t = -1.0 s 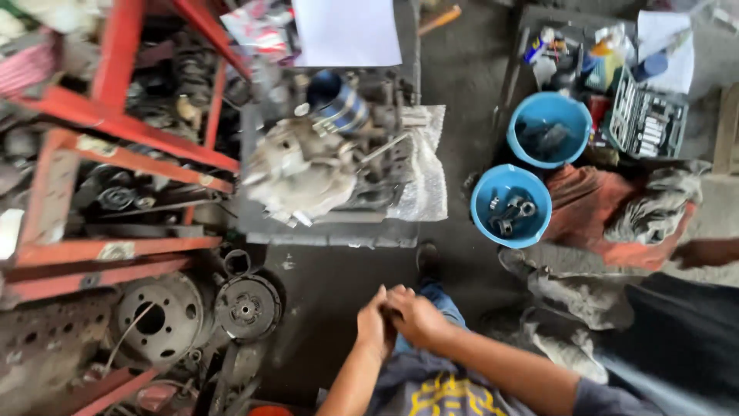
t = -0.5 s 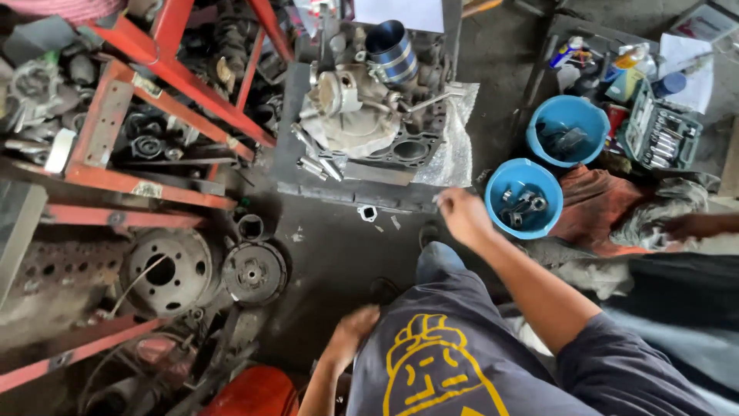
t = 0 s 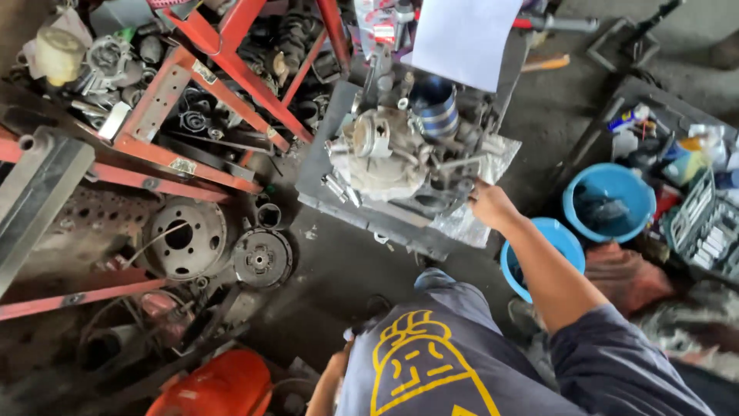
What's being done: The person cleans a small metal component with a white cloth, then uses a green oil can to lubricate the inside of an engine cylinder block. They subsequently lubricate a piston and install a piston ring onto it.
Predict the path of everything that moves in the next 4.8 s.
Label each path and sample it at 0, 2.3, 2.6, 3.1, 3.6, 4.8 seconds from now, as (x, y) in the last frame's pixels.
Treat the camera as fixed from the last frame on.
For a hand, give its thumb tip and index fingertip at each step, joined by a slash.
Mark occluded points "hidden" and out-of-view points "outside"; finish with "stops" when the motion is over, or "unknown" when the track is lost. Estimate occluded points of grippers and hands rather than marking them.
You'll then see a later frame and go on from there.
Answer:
green oil can: hidden hidden (75, 341) (204, 333) (189, 364) (307, 328)
right hand: (476, 199)/(466, 191) (351, 197)/(267, 173) (354, 191)/(299, 192) (388, 262)/(290, 250) (389, 310)/(283, 308) (400, 303)/(398, 268)

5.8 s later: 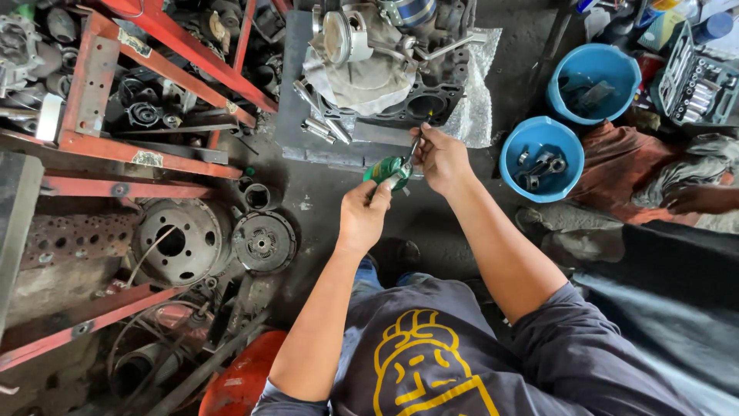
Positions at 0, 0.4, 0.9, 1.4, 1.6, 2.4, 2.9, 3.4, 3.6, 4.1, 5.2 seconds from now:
green oil can: (389, 174) (379, 184) (338, 260) (344, 265) (342, 269) (346, 271) (352, 255) (384, 183) (381, 182) (377, 182) (327, 261)
left hand: (388, 188)/(387, 208) (377, 204)/(378, 220) (317, 296)/(324, 297) (319, 305)/(328, 306) (314, 309)/(323, 312) (321, 311)/(330, 312) (338, 286)/(345, 289) (378, 200)/(382, 219) (380, 196)/(379, 216) (374, 193)/(373, 214) (302, 294)/(305, 309)
right hand: (425, 123)/(412, 131) (429, 143)/(435, 114) (427, 131)/(436, 111) (427, 149)/(441, 115) (412, 136)/(434, 116) (410, 139)/(428, 113) (434, 156)/(433, 116) (417, 121)/(411, 121) (415, 124)/(409, 125) (423, 125)/(418, 127) (430, 140)/(432, 121)

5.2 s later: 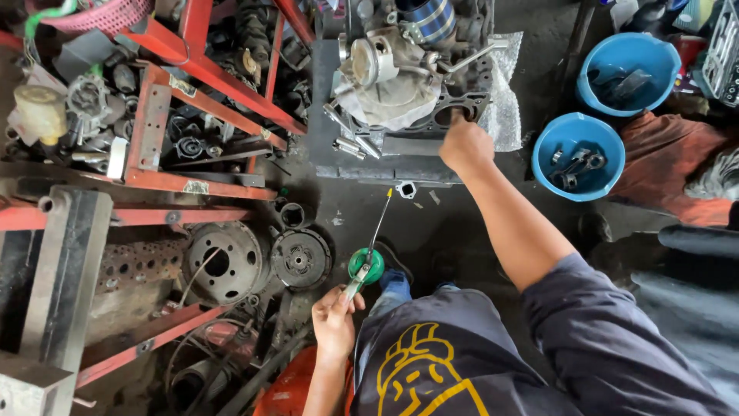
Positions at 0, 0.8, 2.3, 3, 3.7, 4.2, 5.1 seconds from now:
green oil can: (366, 266) (374, 269) (387, 225) (371, 263) (371, 263) (373, 265) (374, 273)
left hand: (345, 298)/(349, 313) (353, 300)/(357, 314) (370, 245)/(372, 263) (347, 292)/(352, 303) (348, 291)/(353, 307) (349, 295)/(356, 304) (354, 304)/(358, 320)
right hand: (456, 141)/(457, 123) (448, 155)/(453, 112) (451, 147)/(462, 111) (418, 148)/(443, 113) (472, 156)/(463, 104) (457, 123)/(468, 109) (445, 141)/(453, 116)

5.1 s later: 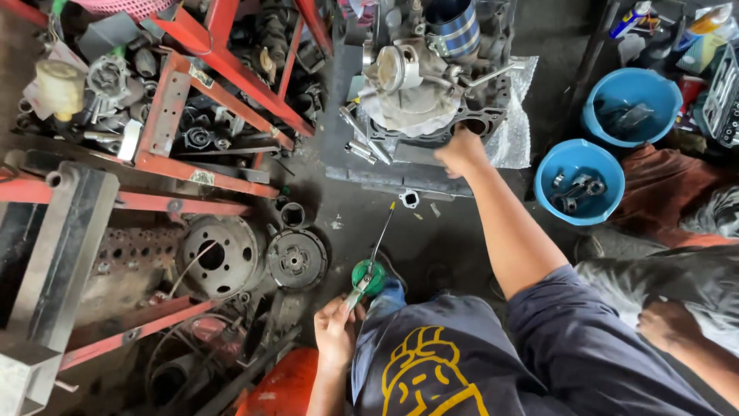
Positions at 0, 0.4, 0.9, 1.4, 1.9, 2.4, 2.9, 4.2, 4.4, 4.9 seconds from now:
green oil can: (368, 277) (371, 277) (374, 273) (383, 271) (382, 289) (388, 290) (383, 284) (387, 294) stops
left hand: (346, 307)/(348, 323) (346, 307)/(349, 323) (351, 305)/(355, 320) (365, 304)/(369, 320) (368, 319)/(373, 333) (371, 317)/(373, 333) (368, 312)/(373, 327) (368, 322)/(375, 331) (363, 323)/(367, 337) (363, 321)/(365, 336)
right hand: (447, 153)/(457, 130) (445, 140)/(465, 123) (436, 170)/(453, 127) (447, 159)/(464, 121) (460, 153)/(467, 130) (457, 144)/(466, 141) (441, 170)/(459, 130) (452, 153)/(457, 113) (442, 163)/(459, 117) (426, 162)/(447, 120)

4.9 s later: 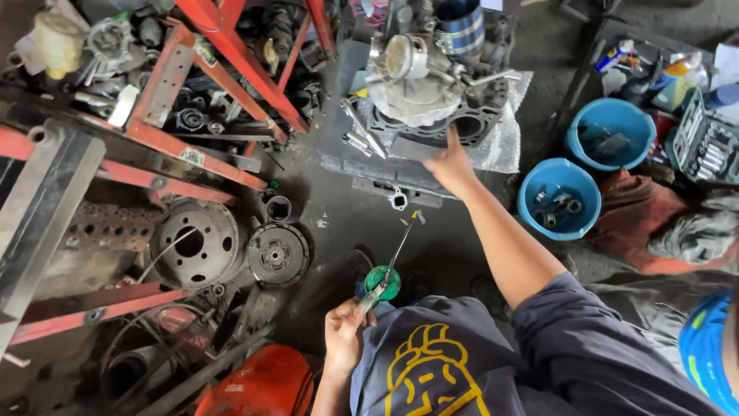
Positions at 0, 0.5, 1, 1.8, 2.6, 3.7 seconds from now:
green oil can: (382, 283) (379, 278) (388, 253) (417, 186) (365, 263) (338, 286)
left hand: (359, 311)/(359, 327) (355, 304)/(357, 320) (368, 275)/(366, 292) (399, 190)/(394, 215) (331, 289)/(336, 306) (306, 320)/(318, 332)
right hand: (434, 163)/(456, 125) (464, 167)/(472, 122) (456, 176)/(457, 142) (459, 164)/(469, 132) (443, 178)/(463, 136) (461, 183)/(474, 133)

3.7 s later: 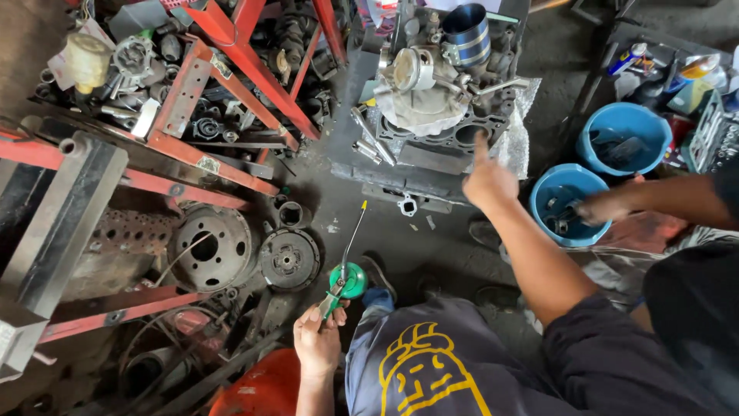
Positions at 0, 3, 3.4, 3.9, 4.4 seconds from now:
left hand: (316, 313)/(327, 325) (126, 285)/(154, 289) (276, 276)/(267, 270) (297, 265)/(284, 261) (294, 246)/(287, 241)
right hand: (469, 179)/(481, 129) (449, 183)/(467, 144) (434, 180)/(425, 155) (423, 184)/(418, 188) (442, 109)/(439, 93)

